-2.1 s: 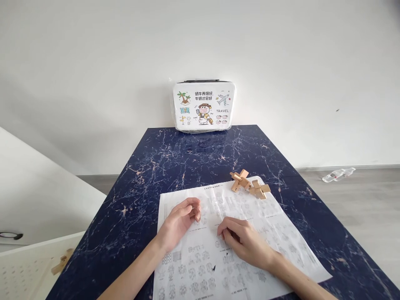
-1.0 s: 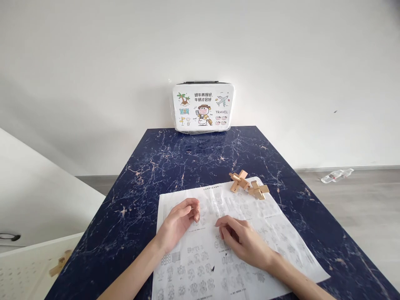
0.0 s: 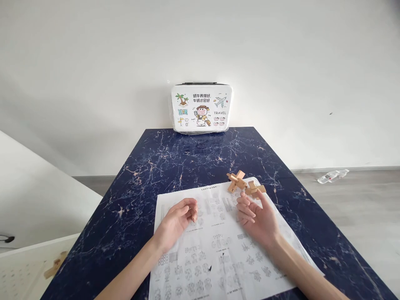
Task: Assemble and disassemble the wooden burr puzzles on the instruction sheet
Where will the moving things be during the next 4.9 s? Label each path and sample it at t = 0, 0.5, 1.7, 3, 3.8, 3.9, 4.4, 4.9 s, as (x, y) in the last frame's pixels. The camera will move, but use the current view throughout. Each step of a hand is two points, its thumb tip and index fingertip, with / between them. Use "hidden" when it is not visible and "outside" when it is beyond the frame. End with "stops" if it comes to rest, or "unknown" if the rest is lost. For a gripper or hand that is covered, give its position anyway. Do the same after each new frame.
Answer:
light wooden block burr puzzle: (255, 190) (255, 190) (211, 234) (208, 234) (209, 241) (211, 239) (226, 214) (218, 228)
light notched wooden block: hidden hidden hidden hidden hidden hidden (216, 209) (207, 224)
left hand: (188, 206)/(196, 205) (189, 206)/(197, 205) (216, 259)/(217, 223) (222, 260)/(212, 223) (225, 272)/(210, 240) (224, 269)/(212, 237) (203, 218)/(196, 199) (206, 229)/(208, 219)
right hand: (254, 189)/(246, 195) (255, 190)/(248, 192) (215, 245)/(224, 251) (216, 236)/(211, 232) (213, 256)/(207, 225) (214, 254)/(209, 223) (221, 227)/(224, 201) (214, 246)/(215, 213)

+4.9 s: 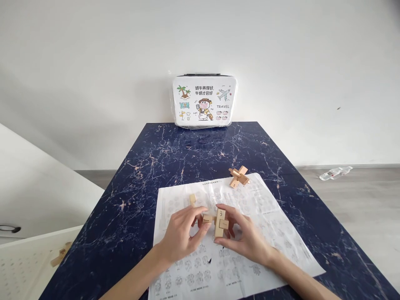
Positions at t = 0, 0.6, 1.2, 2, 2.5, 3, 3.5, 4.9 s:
light wooden block burr puzzle: (220, 223) (219, 223) (221, 229) (222, 248) (220, 231) (224, 234) (224, 230) (224, 213)
light notched wooden block: (208, 218) (208, 223) (208, 221) (213, 236) (208, 223) (210, 224) (210, 222) (184, 208)
left hand: (208, 224)/(209, 214) (213, 231)/(207, 223) (213, 226)/(209, 224) (213, 238)/(209, 234) (212, 225)/(204, 227) (211, 226)/(207, 226) (210, 221)/(211, 220) (180, 193)/(186, 203)
right hand: (215, 240)/(216, 207) (215, 236)/(214, 209) (217, 251)/(215, 216) (216, 275)/(218, 236) (221, 238)/(217, 214) (218, 257)/(219, 219) (222, 241)/(217, 214) (223, 221)/(222, 200)

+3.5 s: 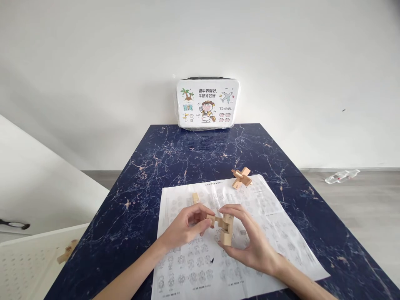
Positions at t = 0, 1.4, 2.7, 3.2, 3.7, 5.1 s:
light wooden block burr puzzle: (226, 229) (227, 213) (215, 216) (209, 221) (179, 193) (171, 191)
light notched wooden block: (196, 198) (196, 198) (205, 216) (202, 222) (177, 194) (170, 191)
light notched wooden block: (213, 221) (187, 207) (199, 219) (196, 225) (174, 198) (166, 194)
left hand: (213, 220)/(214, 219) (184, 192)/(189, 202) (214, 233)/(209, 204) (216, 238)/(211, 212) (188, 196)/(177, 187) (205, 221)/(206, 224)
right hand: (224, 240)/(220, 213) (226, 221)/(224, 200) (222, 228)/(215, 207) (222, 232)/(213, 210) (226, 223)/(218, 208) (246, 194)/(243, 184)

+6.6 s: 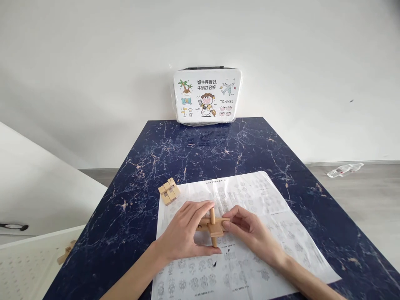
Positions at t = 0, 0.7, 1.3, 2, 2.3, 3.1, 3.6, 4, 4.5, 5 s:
brown wooden slat with side notch: hidden hidden (212, 229) (213, 226) (212, 226) (216, 224) (213, 220) (191, 193) (192, 195) (186, 188)
left hand: (223, 259)/(216, 204) (222, 261)/(219, 208) (218, 251)/(213, 202) (219, 253)/(213, 200) (218, 250)/(213, 199) (219, 248)/(212, 198) (214, 244)/(208, 197) (195, 204)/(182, 181) (198, 207)/(187, 185) (212, 232)/(204, 197)

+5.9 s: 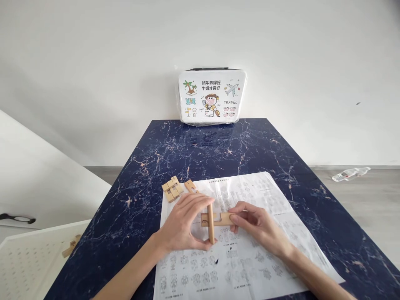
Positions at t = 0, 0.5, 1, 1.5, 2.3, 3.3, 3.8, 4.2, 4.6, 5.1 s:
brown flat-slat wooden burr puzzle: (219, 219) (221, 216) (226, 215) (224, 212) (214, 196) (203, 195) (197, 191) stops
brown wooden slat with oval slot: (211, 223) (210, 220) (210, 220) (208, 214) (196, 193) (196, 203) (191, 198) (188, 195) stops
left hand: (216, 242)/(218, 202) (213, 238)/(215, 199) (213, 239)/(215, 200) (211, 234)/(211, 196) (204, 200)/(195, 181) (207, 205)/(205, 183) (204, 204)/(207, 187) (233, 268)/(243, 222) (226, 249)/(244, 227) (224, 245)/(243, 226)
right hand: (230, 218)/(228, 219) (234, 214)/(232, 217) (237, 209)/(234, 215) (239, 206)/(236, 211) (229, 214)/(223, 197) (224, 228)/(213, 204) (223, 228)/(211, 205) (224, 250)/(214, 254) (223, 248)/(201, 249) (222, 248)/(203, 249)

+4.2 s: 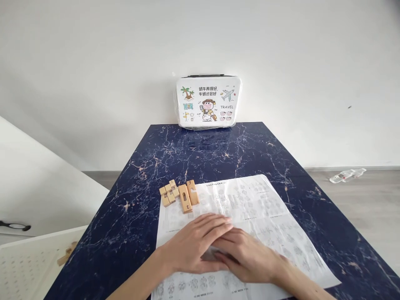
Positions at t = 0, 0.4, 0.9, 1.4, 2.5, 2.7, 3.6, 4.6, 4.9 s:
light wooden block burr puzzle: (169, 193) (169, 193) (169, 193) (169, 193) (175, 194) (172, 189) (172, 184) (167, 186) (167, 187)
left hand: (230, 272)/(240, 225) (224, 253)/(240, 230) (221, 248)/(240, 229) (221, 247)/(239, 229) (182, 193)/(184, 187) (178, 187)/(174, 177) (177, 187)/(173, 184) (177, 186)/(166, 182) (179, 188)/(166, 183)
right hand: (221, 254)/(212, 258) (221, 252)/(199, 253) (220, 251)/(200, 253) (219, 251)/(202, 255) (216, 250)/(201, 250) stops

